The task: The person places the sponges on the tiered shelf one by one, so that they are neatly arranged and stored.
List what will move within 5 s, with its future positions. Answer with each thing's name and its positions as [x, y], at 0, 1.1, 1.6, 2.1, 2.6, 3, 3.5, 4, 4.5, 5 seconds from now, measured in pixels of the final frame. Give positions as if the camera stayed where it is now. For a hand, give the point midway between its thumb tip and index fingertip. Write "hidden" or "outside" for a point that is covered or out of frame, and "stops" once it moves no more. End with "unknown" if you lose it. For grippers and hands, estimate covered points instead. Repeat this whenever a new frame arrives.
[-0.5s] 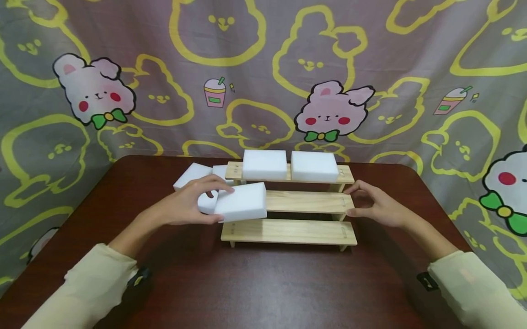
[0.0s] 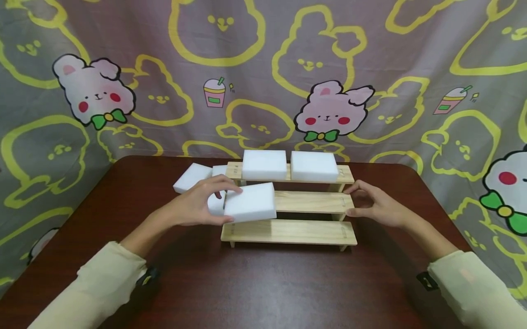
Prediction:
white rectangular sponge: [250, 202] [269, 203] [284, 202] [296, 203] [308, 204] [314, 204] [316, 206] [316, 206] [316, 203] [317, 199]
left hand: [237, 207] [255, 207] [270, 206] [281, 207] [293, 208] [299, 207] [301, 210] [301, 207] [302, 204] [303, 201]

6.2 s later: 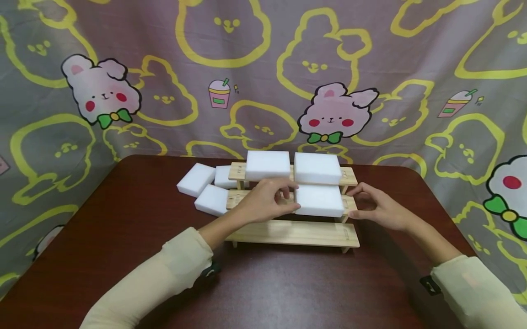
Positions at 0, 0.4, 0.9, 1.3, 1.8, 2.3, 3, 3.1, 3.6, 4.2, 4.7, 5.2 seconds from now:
white rectangular sponge: [213, 200] [213, 200] [213, 200] [215, 201] [214, 203] [213, 205] [213, 210] [213, 210] [210, 206] [206, 201] [200, 194] [204, 196]
left hand: [299, 199] [273, 198] [233, 192] [212, 192] [209, 199] [208, 203] [205, 211] [205, 211] [202, 208] [196, 202] [187, 198] [191, 199]

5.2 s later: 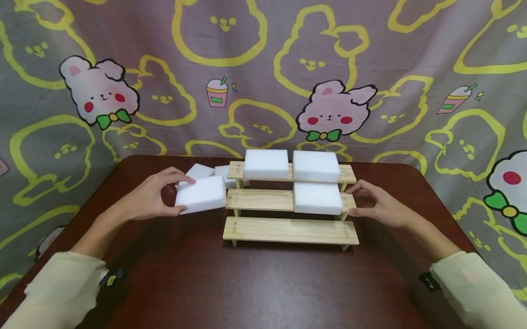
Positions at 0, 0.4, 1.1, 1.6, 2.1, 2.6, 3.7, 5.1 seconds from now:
white rectangular sponge: [201, 195] [209, 199] [232, 200] [242, 199] [251, 200] [262, 200] [265, 198] [266, 196]
left hand: [190, 198] [199, 201] [220, 203] [229, 202] [238, 204] [249, 204] [251, 203] [223, 190]

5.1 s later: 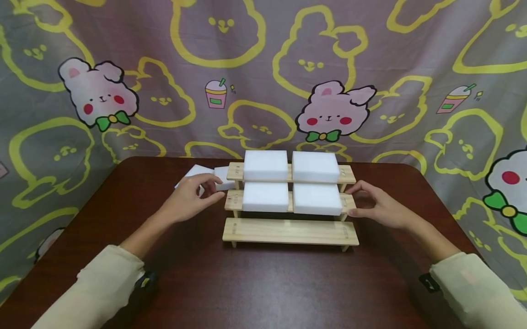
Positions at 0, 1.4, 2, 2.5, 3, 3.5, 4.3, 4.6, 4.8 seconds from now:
white rectangular sponge: [195, 174] [196, 181] [195, 181] [187, 182] [187, 183] [189, 185] [205, 191] [218, 194] [228, 196]
left hand: [222, 191] [193, 187] [191, 187] [181, 188] [177, 189] [179, 192] [192, 196] [204, 200] [213, 202]

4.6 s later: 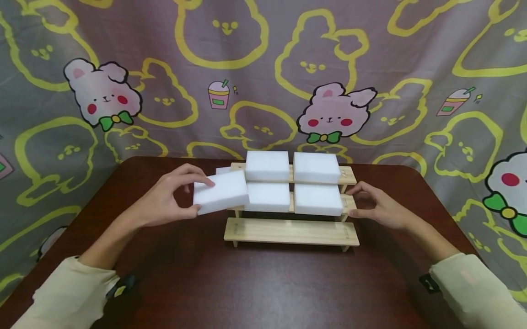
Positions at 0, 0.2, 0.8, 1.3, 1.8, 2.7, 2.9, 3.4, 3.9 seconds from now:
white rectangular sponge: [221, 192] [231, 194] [259, 200] [287, 222] [307, 240] [316, 239] [316, 240] [315, 238] [317, 234]
left hand: [206, 199] [215, 201] [242, 204] [268, 226] [289, 243] [299, 247] [298, 246] [298, 244] [301, 237]

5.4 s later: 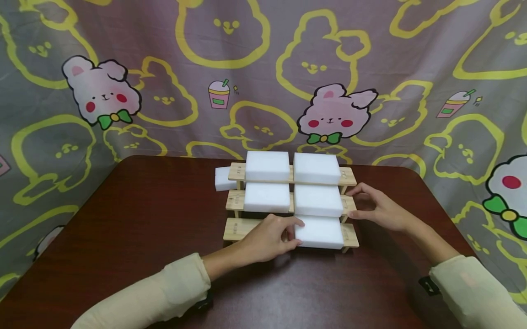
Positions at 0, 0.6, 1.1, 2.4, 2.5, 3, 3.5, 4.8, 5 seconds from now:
white rectangular sponge: [223, 179] [223, 179] [223, 179] [224, 179] [224, 179] [224, 178] [223, 178] [208, 182] [206, 182]
left hand: [303, 236] [302, 237] [272, 220] [218, 177] [218, 176] [217, 180] [214, 185] [198, 185] [196, 185]

